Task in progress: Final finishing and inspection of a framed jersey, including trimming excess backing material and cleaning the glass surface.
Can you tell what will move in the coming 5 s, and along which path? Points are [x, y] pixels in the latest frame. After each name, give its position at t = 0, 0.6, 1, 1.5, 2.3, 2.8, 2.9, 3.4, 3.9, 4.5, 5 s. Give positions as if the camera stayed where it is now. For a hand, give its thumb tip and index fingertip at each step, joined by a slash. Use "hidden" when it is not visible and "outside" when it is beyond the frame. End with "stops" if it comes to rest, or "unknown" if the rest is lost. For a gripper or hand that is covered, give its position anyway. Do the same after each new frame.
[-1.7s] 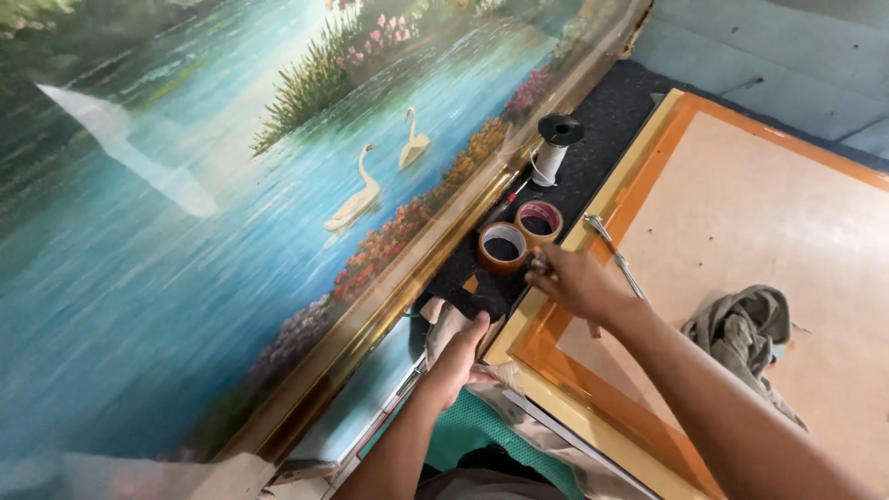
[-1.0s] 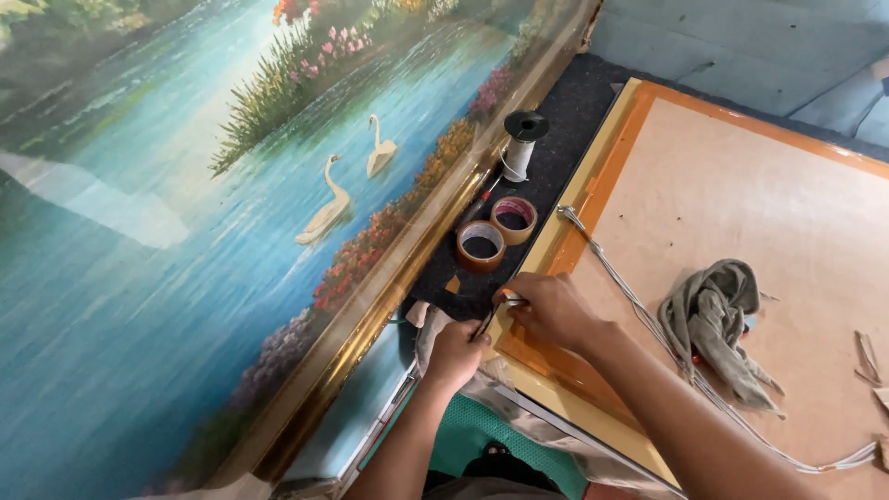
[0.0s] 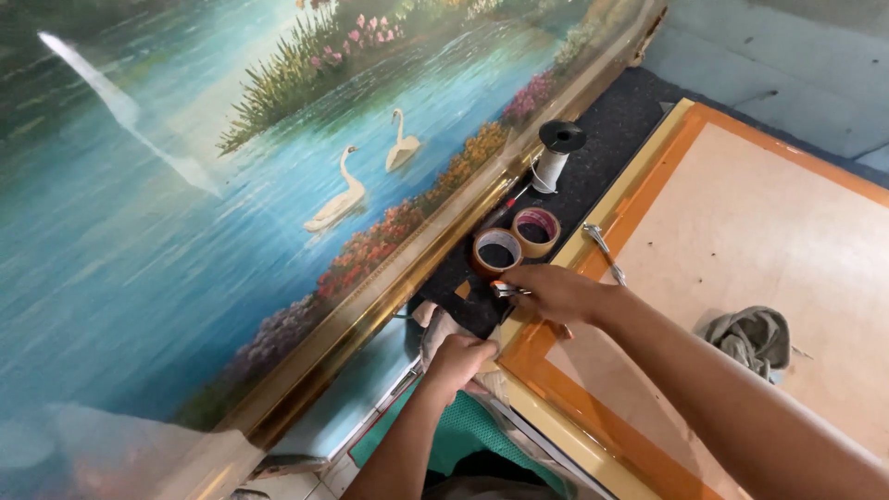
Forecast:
metal utility knife with orange tip: [514, 290] [508, 306] [500, 329] [501, 326] [509, 318] [506, 320] [509, 317] [505, 282] [510, 305] [489, 317] [571, 320]
left hand: [494, 350]/[492, 349] [494, 350]/[489, 352] [497, 348]/[490, 350] [499, 347]/[494, 348] [505, 336]/[494, 347] [503, 339]/[496, 348] [503, 338]/[495, 347] [503, 348]/[488, 345] [498, 354]/[491, 349] [503, 359]/[498, 357] [485, 334]/[481, 346]
right hand: [514, 300]/[510, 296] [512, 316]/[509, 309] [498, 324]/[492, 326] [503, 343]/[497, 329] [507, 344]/[497, 334] [507, 343]/[496, 334] [508, 341]/[497, 333] [506, 287]/[506, 286] [500, 330]/[512, 320] [492, 333]/[507, 326] [531, 266]/[532, 286]

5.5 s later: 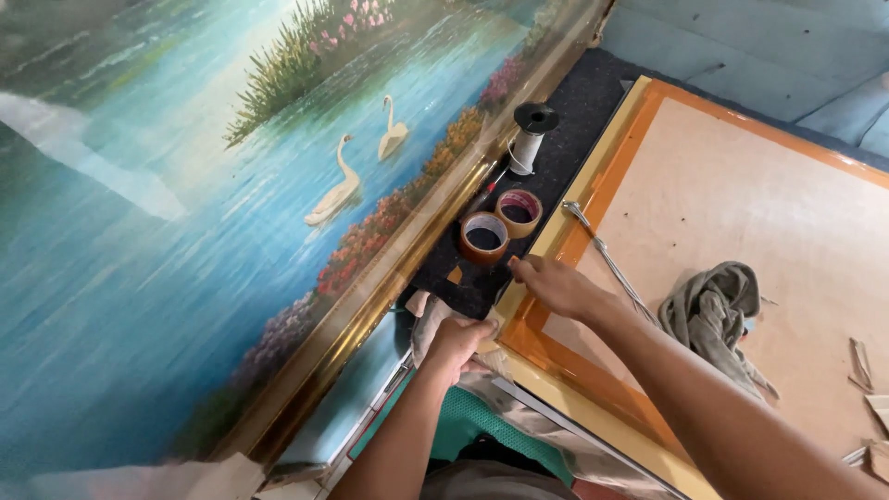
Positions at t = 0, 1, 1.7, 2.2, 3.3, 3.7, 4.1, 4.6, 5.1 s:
metal utility knife with orange tip: [522, 265] [493, 300] [502, 306] [508, 304] [506, 303] [505, 296] [503, 297] [503, 298] [516, 303]
right hand: [517, 267]/[521, 285] [505, 299]/[492, 302] [510, 306]/[492, 306] [514, 308]/[502, 303] [505, 303]/[497, 298] [496, 316]/[494, 305] [494, 318]/[492, 304] [494, 315]/[494, 303] [517, 298]/[508, 303]

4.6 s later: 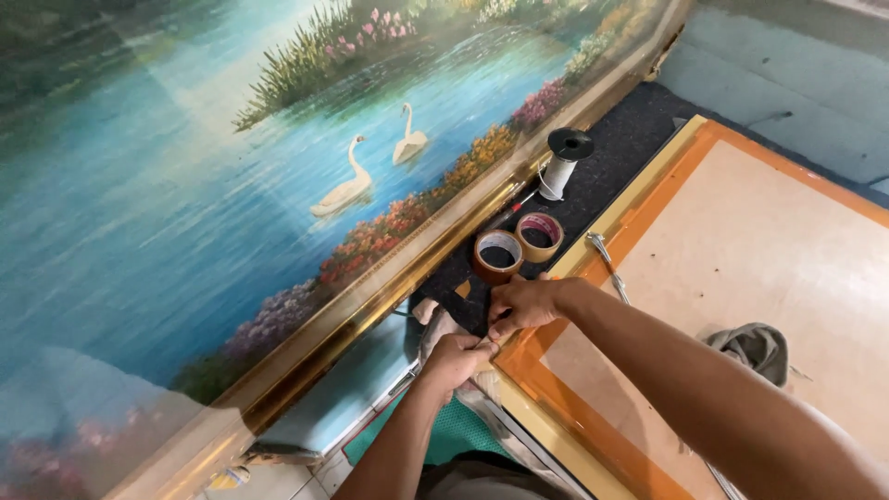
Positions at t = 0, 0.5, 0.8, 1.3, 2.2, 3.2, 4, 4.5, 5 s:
metal utility knife with orange tip: [501, 319] [510, 327] [504, 321] [540, 351] [482, 367] [481, 370] [466, 412] [457, 413] [462, 347]
left hand: [491, 340]/[485, 341] [487, 341]/[492, 347] [483, 347]/[485, 349] [476, 345]/[481, 353] [477, 348]/[481, 361] [486, 345]/[483, 355] [469, 348]/[474, 358] [464, 338]/[475, 359] [468, 326]/[479, 360]
right hand: [488, 335]/[493, 323] [512, 321]/[503, 325] [513, 311]/[503, 308] [544, 322]/[529, 315] [473, 376]/[481, 400] [477, 387]/[481, 397] [503, 365]/[473, 360] [484, 369]/[478, 364] [470, 371]/[466, 348]

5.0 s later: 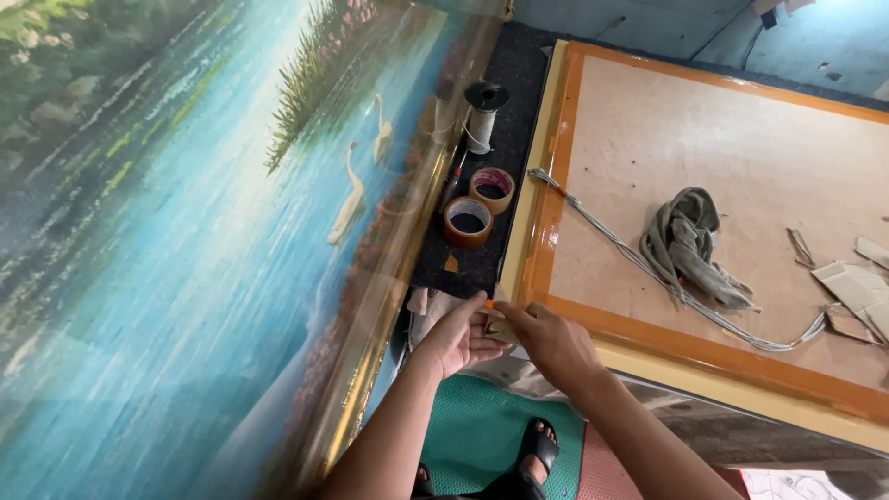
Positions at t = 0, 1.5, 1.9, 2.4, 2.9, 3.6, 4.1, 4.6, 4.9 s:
metal utility knife with orange tip: [496, 308] hidden [558, 283] [566, 287] [537, 278] hidden hidden [517, 265] [583, 288]
left hand: [486, 289]/[504, 315] [491, 306]/[499, 318] [478, 289]/[503, 318] [500, 305]/[499, 309] [501, 296]/[503, 305] [489, 279]/[506, 301] [492, 287]/[502, 305] [483, 280]/[503, 304] [497, 291]/[492, 302]
right hand: [515, 326]/[499, 308] [517, 328]/[499, 317] [548, 280]/[534, 284] [551, 253]/[540, 273] [536, 266]/[524, 267] [519, 305]/[502, 293] [516, 307]/[499, 296] [529, 272]/[510, 263] [581, 264]/[568, 248]

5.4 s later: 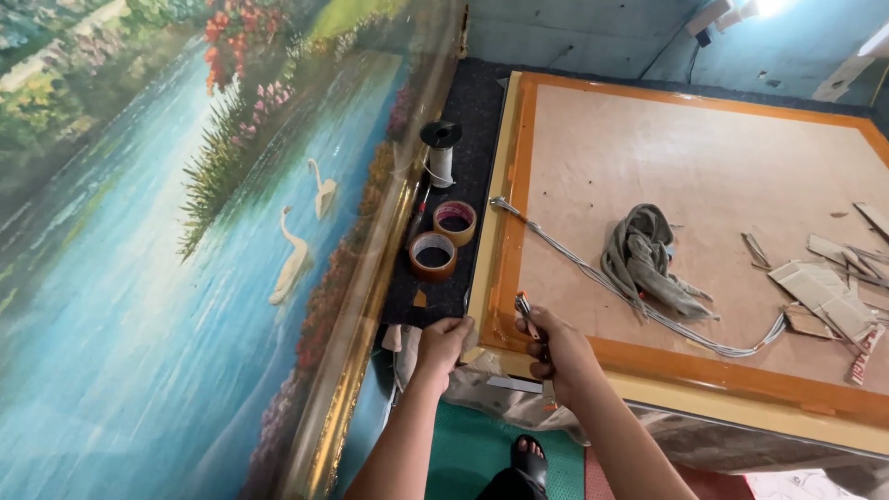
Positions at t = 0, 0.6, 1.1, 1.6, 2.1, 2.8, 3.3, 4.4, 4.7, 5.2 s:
metal utility knife with orange tip: [536, 340] [533, 327] [519, 353] [488, 348] [507, 347] [531, 333] [533, 314] [443, 193] [457, 174] [439, 224]
grey cloth rag: [646, 260] [646, 260] [646, 260] [646, 260] [646, 260] [646, 260] [646, 260] [638, 237] [615, 221] [447, 187]
left hand: [470, 318]/[468, 324] [478, 333]/[475, 339] [446, 331]/[469, 347] [448, 327]/[473, 343] [470, 347]/[475, 351] [461, 334]/[464, 338] [475, 333]/[465, 328] [443, 198]/[431, 192] [482, 187]/[459, 173] [444, 230]/[432, 222]
right hand: [533, 315]/[523, 314] [521, 304]/[513, 303] [514, 324]/[514, 340] [489, 359]/[488, 327] [513, 356]/[511, 341] [535, 345]/[531, 331] [538, 324]/[533, 310] [632, 261]/[629, 228] [615, 237]/[621, 204] [446, 163]/[464, 149]

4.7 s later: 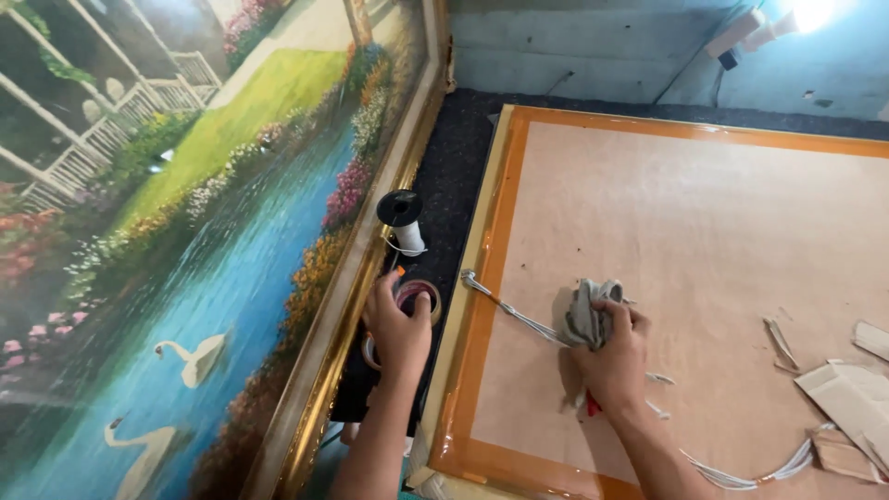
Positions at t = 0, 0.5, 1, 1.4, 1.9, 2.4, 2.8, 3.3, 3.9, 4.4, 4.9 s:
metal utility knife with orange tip: [392, 279] [364, 346] hidden hidden hidden hidden hidden hidden hidden hidden hidden
grey cloth rag: [593, 314] [400, 272] stops
stack of folded cardboard pieces: [850, 406] [850, 406] [850, 406] [862, 402] [828, 390] [820, 383] [823, 370] [779, 380] [815, 429] [764, 362] [830, 363]
black-handled scissors: hidden hidden hidden outside outside outside outside outside outside [886, 324] outside
long cardboard strip: outside outside outside outside outside outside outside outside outside [814, 305] [847, 326]
small rectangular cardboard piece: [872, 339] [872, 339] [872, 339] [872, 339] [872, 339] [872, 339] [872, 339] [872, 339] [872, 339] [870, 334] outside
left hand: [419, 296]/[398, 274] [367, 357]/[359, 340] [409, 368]/[412, 354] [616, 377]/[621, 362] [824, 447]/[815, 441] [778, 462]/[775, 459] [777, 448]/[773, 445] [863, 367]/[851, 371] [885, 447]/[868, 431] [869, 361]/[834, 351] outside
right hand: [583, 348]/[592, 305] [380, 265]/[411, 239] [572, 311]/[573, 292] [807, 397]/[819, 384] [858, 443]/outside [865, 395]/outside [859, 401]/outside outside outside outside outside

